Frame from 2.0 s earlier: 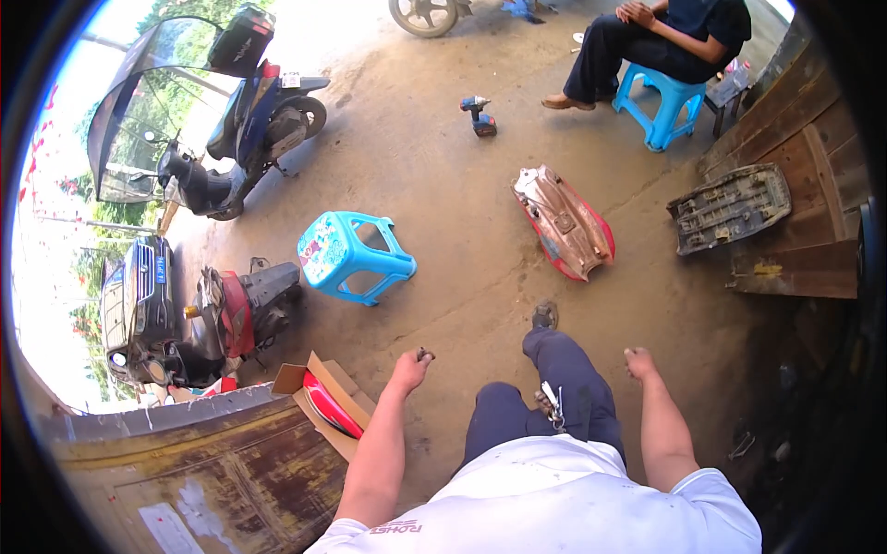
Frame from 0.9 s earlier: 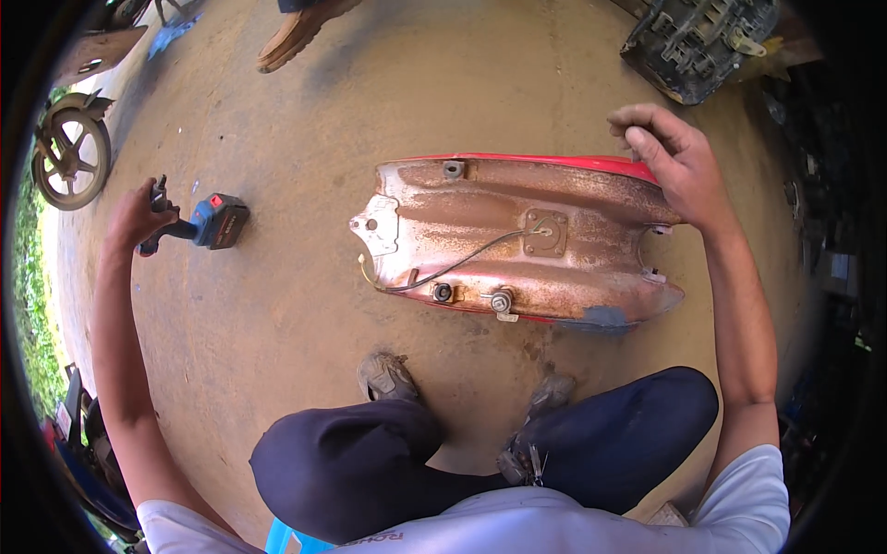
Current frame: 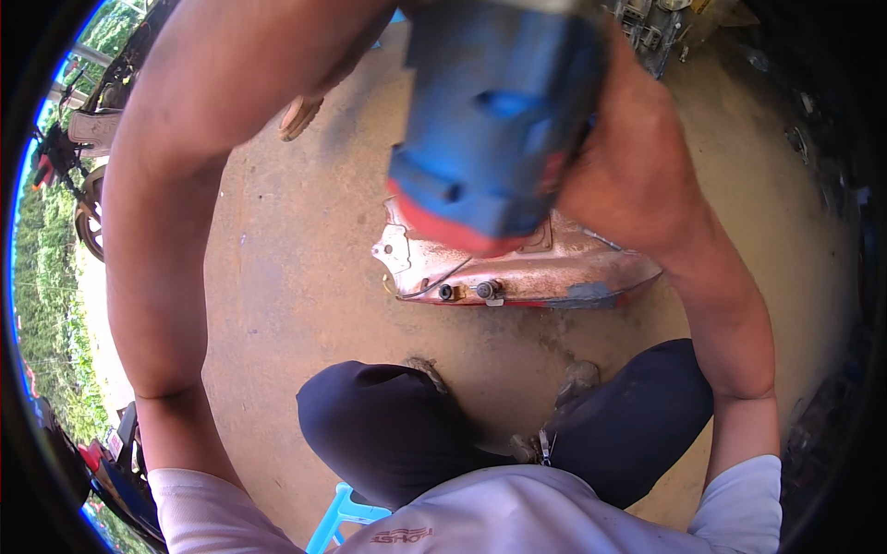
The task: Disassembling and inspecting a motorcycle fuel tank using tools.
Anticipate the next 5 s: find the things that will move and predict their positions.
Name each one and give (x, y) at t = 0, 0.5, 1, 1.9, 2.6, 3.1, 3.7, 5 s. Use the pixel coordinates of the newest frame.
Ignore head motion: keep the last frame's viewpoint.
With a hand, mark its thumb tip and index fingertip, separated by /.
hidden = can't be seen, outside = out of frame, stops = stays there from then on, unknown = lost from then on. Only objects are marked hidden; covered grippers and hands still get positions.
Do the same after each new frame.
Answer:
blue cordless impact wrench: (492, 118) (793, 268) (788, 263) (749, 224) (749, 224) (749, 224) (749, 224) (765, 242)
long steel socket bit: (509, 225) (666, 241) (666, 241) (655, 236) (645, 163) (609, 179) (608, 171) (532, 162)
short steel socket adapter: hidden hidden hidden (564, 166) (581, 185) hidden hidden (571, 171)
left hand: outside/(365, 20) (607, 251)/(611, 249) (636, 190)/(628, 193) (580, 182)/(573, 174) (594, 195)/(590, 177) (585, 213)/(588, 188) (571, 199)/(577, 175) (540, 163)/(552, 164)
right hand: (505, 139)/(527, 22) (812, 236)/(807, 216) (759, 279)/(756, 272) (669, 245)/(664, 227) (651, 184)/(649, 172) (617, 180)/(619, 180) (615, 168)/(615, 168) (750, 235)/(753, 211)

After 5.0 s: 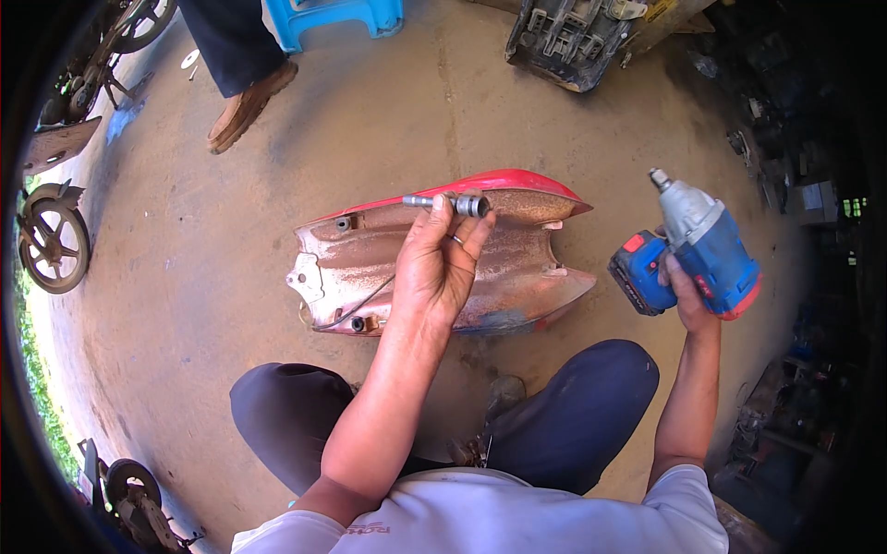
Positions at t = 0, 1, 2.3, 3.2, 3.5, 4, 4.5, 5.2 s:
blue cordless impact wrench: (690, 260) (558, 246) (539, 225) (551, 248) (586, 249) (613, 237) (636, 265) (586, 272)
long steel socket bit: (424, 202) (444, 257) (443, 243) (465, 247) (476, 249) (458, 235) (428, 223) (455, 283)
short steel socket adapter: (470, 205) (507, 245) (498, 232) (511, 241) (524, 244) (539, 222) (556, 215) (516, 229)
left hand: (435, 198)/(448, 197) (497, 236)/(515, 232) (488, 230)/(510, 222) (477, 235)/(498, 232) (487, 230)/(497, 237) (454, 214)/(467, 222) (393, 198)/(408, 202) (417, 236)/(433, 229)
right hand: (672, 254)/(677, 228) (562, 271)/(557, 238) (539, 249)/(532, 229) (554, 272)/(544, 246) (581, 269)/(574, 248) (597, 266)/(590, 235) (599, 270)/(598, 229) (564, 293)/(563, 262)

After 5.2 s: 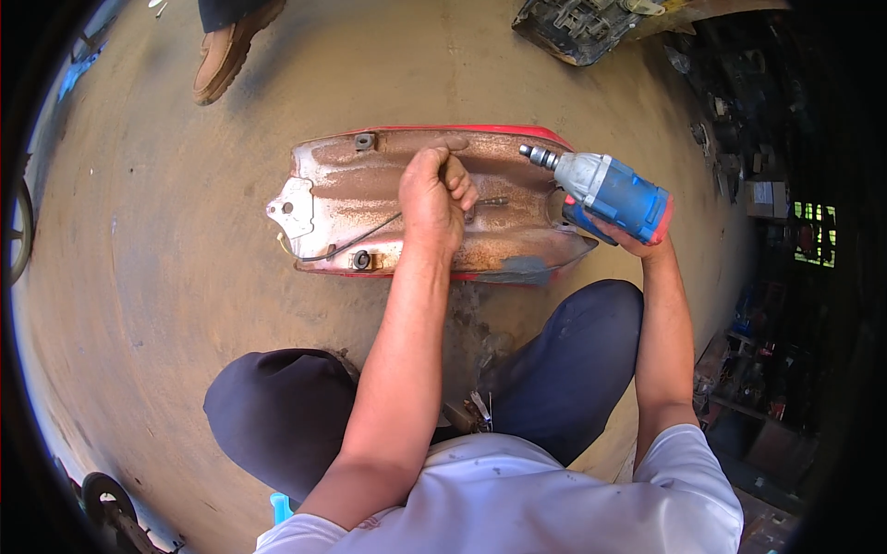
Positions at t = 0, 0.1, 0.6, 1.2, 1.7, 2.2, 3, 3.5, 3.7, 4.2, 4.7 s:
blue cordless impact wrench: (613, 198) (630, 194) (647, 200) (637, 220) (640, 216) (553, 210) (546, 155) (527, 177) (520, 180) (530, 172) (518, 175)
long steel socket bit: (489, 202) (489, 202) (523, 173) (568, 136) (538, 144) (462, 200) (455, 168) (443, 187) stops
short steel socket adapter: (539, 155) (563, 141) (590, 140) (582, 173) (583, 168) (494, 202) (483, 160) (470, 181) (469, 184) (475, 176) (468, 182)
left hand: (442, 149)/(459, 144) (462, 150)/(472, 146) (480, 208)/(476, 211) (556, 130)/(569, 146) (532, 135)/(565, 149) (480, 189)/(501, 188) (467, 161)/(488, 168) (457, 175)/(477, 183) stops
right hand: (583, 222)/(586, 190) (601, 210)/(607, 180) (618, 211)/(632, 177) (609, 232)/(620, 194) (608, 227)/(616, 188) (561, 228)/(553, 205) (549, 182)/(539, 154) (530, 203)/(521, 174) (528, 205)/(527, 185) (528, 199)/(515, 172) (525, 197)/(509, 171)

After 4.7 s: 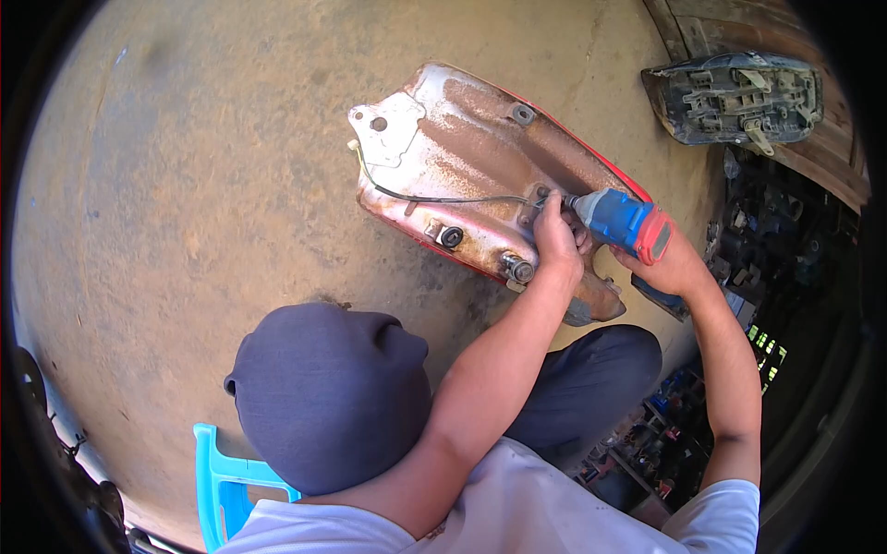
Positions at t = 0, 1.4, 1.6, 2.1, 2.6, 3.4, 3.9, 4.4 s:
blue cordless impact wrench: (624, 230) (675, 283) (678, 300) (641, 319) (656, 315) (620, 301) (612, 298) (620, 297)
long steel socket bit: (549, 195) (592, 230) (600, 239) (574, 251) (587, 244) (548, 261) (544, 258) (544, 252)
short steel socket adapter: (570, 202) (623, 243) (631, 255) (599, 273) (613, 268) (572, 271) hidden hidden
left hand: (553, 191)/(574, 203) (572, 213)/(577, 220) (579, 219)/(591, 220) (571, 245)/(590, 260) (594, 260)/(605, 271) (557, 257)/(574, 265) (561, 259)/(574, 256) (566, 255)/(574, 252)
right hand: (620, 253)/(617, 220) (656, 301)/(661, 279) (654, 314)/(659, 294) (622, 333)/(626, 311) (633, 325)/(638, 307) (610, 324)/(612, 302) stops

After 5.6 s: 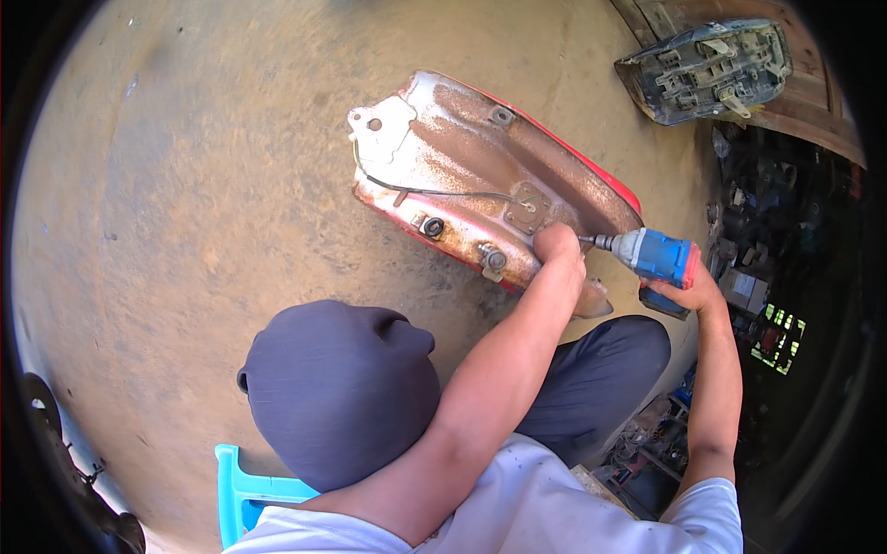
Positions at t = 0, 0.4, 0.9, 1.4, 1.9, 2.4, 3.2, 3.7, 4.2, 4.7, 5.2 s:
blue cordless impact wrench: (658, 263) (649, 282) (600, 243) (582, 234) (578, 223) (594, 217) (599, 226) (599, 225) (608, 204) (609, 189) (700, 249)
long steel socket bit: (585, 240) (554, 208) (507, 210) (504, 212) (504, 209) hidden hidden hidden hidden hidden (595, 160)
short steel socket adapter: (603, 242) (596, 230) hidden hidden hidden hidden hidden hidden hidden hidden (625, 191)
left hand: (555, 227)/(561, 224) (533, 192)/(550, 192) (516, 205)/(532, 201) (515, 203)/(530, 203) (522, 196)/(535, 188) (493, 199)/(519, 200) (494, 194)/(506, 187) (498, 194)/(508, 190) (497, 185)/(509, 182) (494, 180)/(507, 177) (492, 174)/(500, 171)
right hand: (646, 288)/(647, 263) (633, 283)/(634, 262) (591, 263)/(586, 239) (588, 258)/(584, 227) (589, 251)/(581, 224) (601, 246)/(590, 215) (587, 247)/(580, 218) (592, 247)/(583, 206) (594, 235)/(590, 211) (595, 219)/(593, 199) (644, 253)/(651, 228)

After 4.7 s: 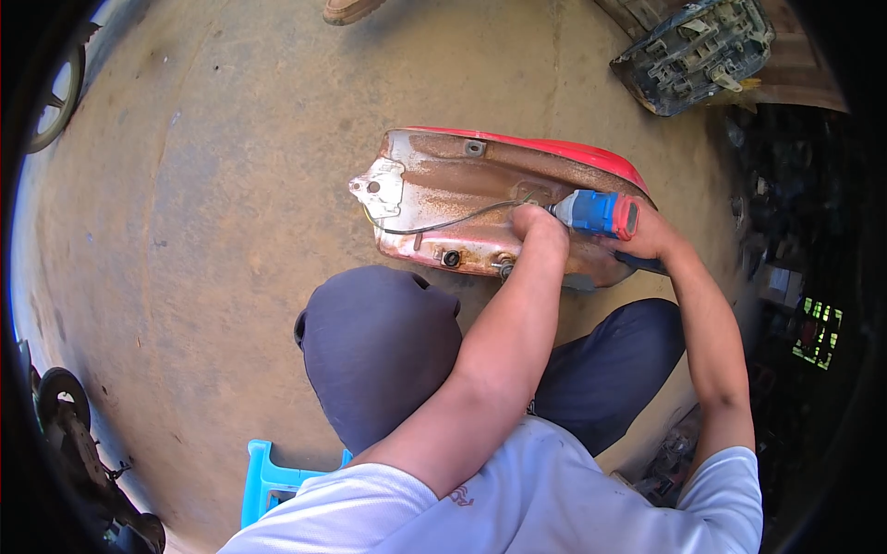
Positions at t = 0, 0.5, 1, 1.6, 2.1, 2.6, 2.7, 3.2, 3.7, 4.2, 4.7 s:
red rusty motorcycle fuel tank: (499, 205) (499, 205) (499, 205) (499, 205) (499, 205) (499, 205) (499, 205) (498, 222) (497, 213) (528, 232) (514, 235)
blue cordless impact wrench: (599, 216) (691, 265) (672, 315) (655, 324) (665, 326) stops
long steel socket bit: hidden (598, 186) (695, 263) (697, 282) stops
short steel socket adapter: hidden (628, 213) (687, 280) (684, 298) stops
left hand: (523, 210)/(536, 206) (521, 204)/(527, 202) (518, 221)/(521, 219) (536, 214)/(532, 210) (496, 237)/(495, 227) (502, 240)/(502, 230) (500, 241)/(499, 230) (304, 169)/(307, 172) (278, 257)/(279, 232) (310, 223)/(304, 200) (547, 187)/(567, 146)
right hand: (605, 242)/(603, 224) (654, 273)/(659, 249) (664, 298)/(668, 293) (644, 322)/(654, 317) (685, 350)/(691, 338) (584, 332)/(591, 309) (575, 334)/(579, 311) (551, 339)/(559, 285) (577, 301)/(561, 254) (597, 248)/(585, 227) (569, 258)/(561, 230)

